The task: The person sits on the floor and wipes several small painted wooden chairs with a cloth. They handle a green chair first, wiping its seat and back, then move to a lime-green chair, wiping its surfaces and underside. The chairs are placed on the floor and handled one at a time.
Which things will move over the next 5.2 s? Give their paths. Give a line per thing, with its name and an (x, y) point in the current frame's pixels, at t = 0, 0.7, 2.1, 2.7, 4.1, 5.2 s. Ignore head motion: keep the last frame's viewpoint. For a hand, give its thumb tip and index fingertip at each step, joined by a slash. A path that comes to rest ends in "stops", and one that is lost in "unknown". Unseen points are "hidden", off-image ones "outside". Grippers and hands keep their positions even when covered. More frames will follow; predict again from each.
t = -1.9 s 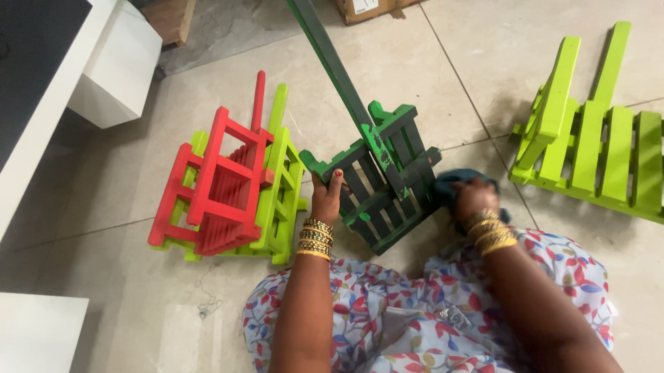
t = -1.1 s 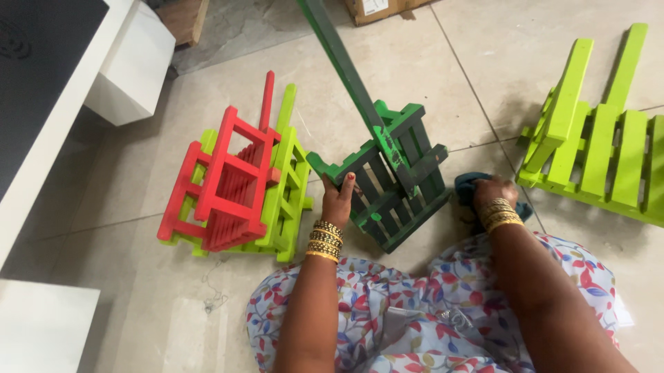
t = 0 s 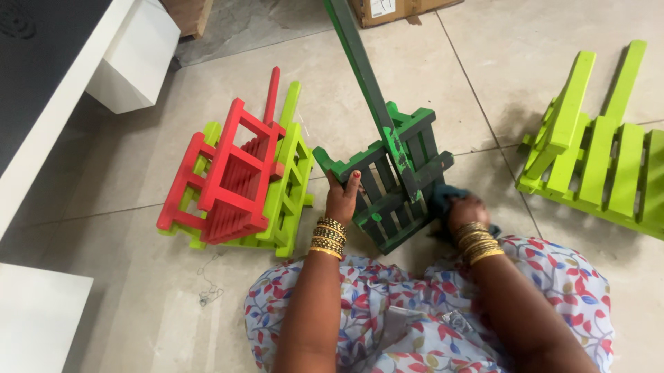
teal cloth: (454, 207) (386, 218) (381, 194) (371, 149) (409, 204) (434, 159)
right hand: (448, 207)/(448, 196) (387, 214)/(375, 202) (384, 206)/(375, 202) (378, 173)/(367, 156) (410, 219)/(407, 205) (429, 178)/(427, 162)

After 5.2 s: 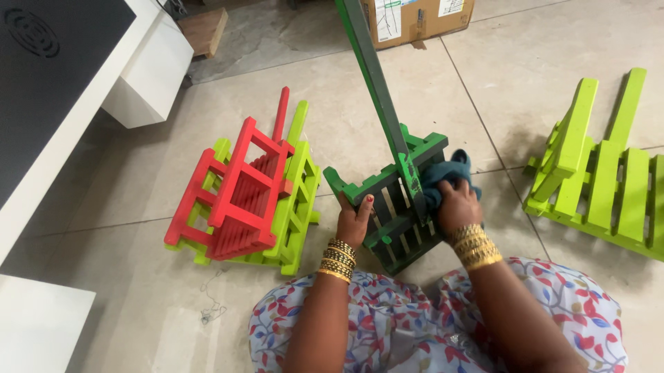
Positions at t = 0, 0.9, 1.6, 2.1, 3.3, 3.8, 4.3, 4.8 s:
dark green wooden slatted chair: (398, 199) (395, 198) (397, 194) (399, 193) (411, 195) (360, 169) (377, 171) (414, 196)
teal cloth: (446, 180) (431, 237) (404, 249) (407, 248) (423, 260) (424, 259) (433, 226) (491, 204)
left hand: (371, 198)/(357, 191) (368, 197)/(355, 190) (365, 193)/(352, 185) (366, 191)/(351, 183) (386, 196)/(367, 187) (399, 169)/(373, 157) (421, 154)/(412, 122) (463, 212)/(475, 179)
right hand: (442, 199)/(439, 184) (422, 265)/(413, 250) (412, 261)/(396, 244) (406, 270)/(398, 256) (435, 271)/(423, 254) (434, 269)/(423, 254) (439, 218)/(437, 205) (479, 206)/(475, 196)

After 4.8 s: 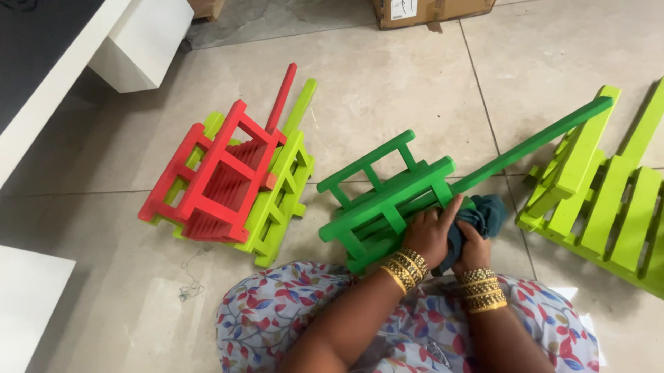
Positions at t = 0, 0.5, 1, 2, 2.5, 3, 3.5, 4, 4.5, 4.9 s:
dark green wooden slatted chair: (392, 207) (384, 208) (336, 197) (343, 174) (354, 171) (357, 169) (365, 177) (385, 213) (191, 195) (127, 197)
teal cloth: (475, 223) (454, 239) (449, 215) (624, 193) (573, 185) (573, 194) (568, 193) (558, 204) (548, 211) (523, 219)
lime-green wooden slatted chair: (604, 205) (604, 205) (604, 205) (604, 205) (647, 214) (639, 208) (612, 222) stops
left hand: (443, 229)/(460, 196) (402, 234)/(384, 216) (380, 206)/(366, 206) (389, 164)/(372, 166) (388, 195)/(368, 187) (393, 174)/(377, 163) (344, 193)/(328, 189) (349, 235)/(346, 222) (105, 325)/(111, 280) (48, 284)/(47, 255)
right hand: (462, 223)/(459, 212) (439, 240)/(439, 222) (447, 215)/(453, 203) (606, 201)/(641, 199) (537, 188)/(584, 181) (553, 196)/(596, 191) (548, 194)/(587, 184) (536, 208)/(576, 203) (529, 217)/(564, 210) (513, 214)/(546, 210)

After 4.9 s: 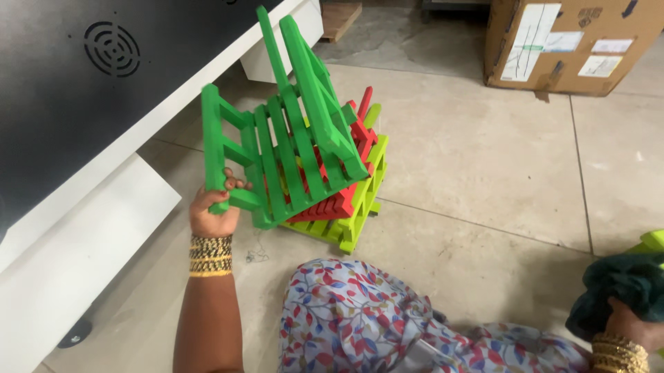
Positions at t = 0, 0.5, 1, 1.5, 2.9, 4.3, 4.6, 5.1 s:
dark green wooden slatted chair: (288, 150) (303, 152) (307, 161) (301, 153) (282, 121) (275, 123) (273, 125) (267, 127)
teal cloth: (620, 292) (607, 285) (617, 286) outside (623, 287) (627, 287) (629, 287) outside
left hand: (222, 194)/(227, 173) (235, 159)/(249, 151) (195, 150)/(212, 155) (232, 150)/(228, 166) (226, 139)/(207, 136) (295, 149)/(280, 141) (296, 148)/(297, 164) (363, 202)/(341, 188)
right hand: (610, 284)/(651, 290) (599, 277)/(631, 280) (615, 290)/(650, 277) outside (649, 294)/(644, 286) (647, 285)/(647, 283) (647, 283)/(648, 282) outside

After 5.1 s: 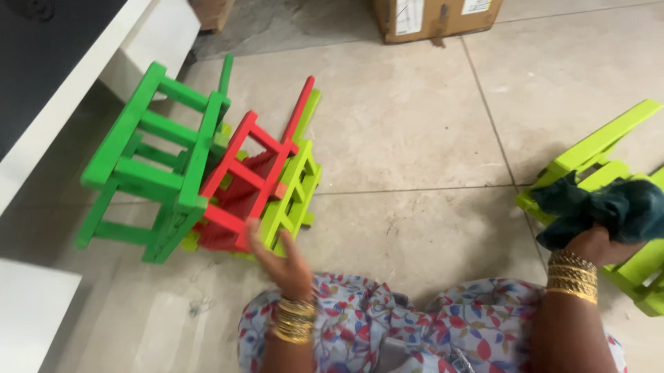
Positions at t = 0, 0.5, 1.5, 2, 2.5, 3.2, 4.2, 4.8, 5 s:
teal cloth: (600, 209) (581, 134) (472, 234) (443, 234) (405, 228) (393, 210) (385, 200) (432, 213) (427, 181)
lime-green wooden slatted chair: (614, 192) (596, 196) (521, 202) (477, 194) (466, 213) (460, 205) stops
left hand: (286, 233)/(257, 224) (369, 243)/(359, 234) (377, 242)/(364, 229) (382, 239)/(366, 223) (411, 287)/(411, 241) (418, 280)/(414, 237) (410, 263)/(411, 246) (412, 256)/(409, 248) (409, 252)/(407, 247)
right hand: (604, 209)/(656, 204) (527, 146)/(593, 129) (479, 273)/(477, 235) (452, 266)/(455, 232) (415, 257)/(416, 232) (400, 250)/(397, 217) (401, 226)/(389, 208) (419, 241)/(412, 214) (417, 190)/(410, 173)

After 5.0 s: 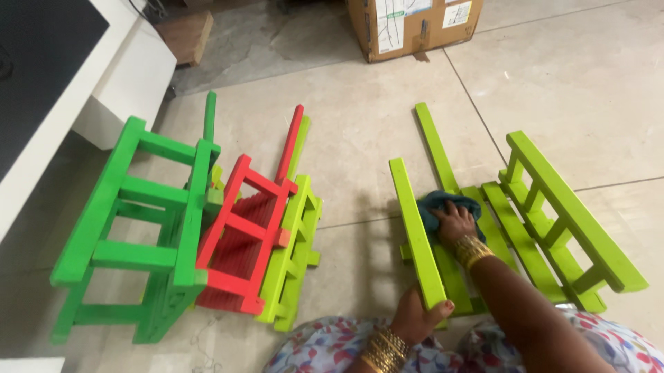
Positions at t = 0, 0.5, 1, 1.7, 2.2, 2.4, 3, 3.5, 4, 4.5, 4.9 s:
teal cloth: (446, 210) (446, 224) (494, 233) (447, 214) (499, 266) (505, 229) (503, 212) (509, 290) (452, 229) (451, 227) (471, 285)
lime-green wooden slatted chair: (493, 240) (492, 241) (488, 244) (489, 242) (490, 248) (490, 242) (491, 244) (487, 251) (485, 245) (483, 242) (485, 253)
left hand: (449, 304)/(444, 294) (447, 306)/(442, 297) (452, 304)/(448, 294) (446, 308)/(439, 299) (447, 308)/(438, 294) (447, 308)/(440, 299) (446, 304)/(437, 292) (446, 308)/(438, 290) (441, 305)/(434, 300) (444, 305)/(434, 291) (451, 317)/(443, 312)
right hand: (437, 221)/(426, 203) (445, 246)/(436, 228) (492, 251)/(485, 226) (434, 227)/(420, 217) (492, 303)/(480, 283) (499, 244)/(490, 225) (490, 218)/(481, 202) (503, 306)/(493, 282) (429, 232)/(421, 222) (419, 237)/(424, 218) (459, 304)/(451, 280)

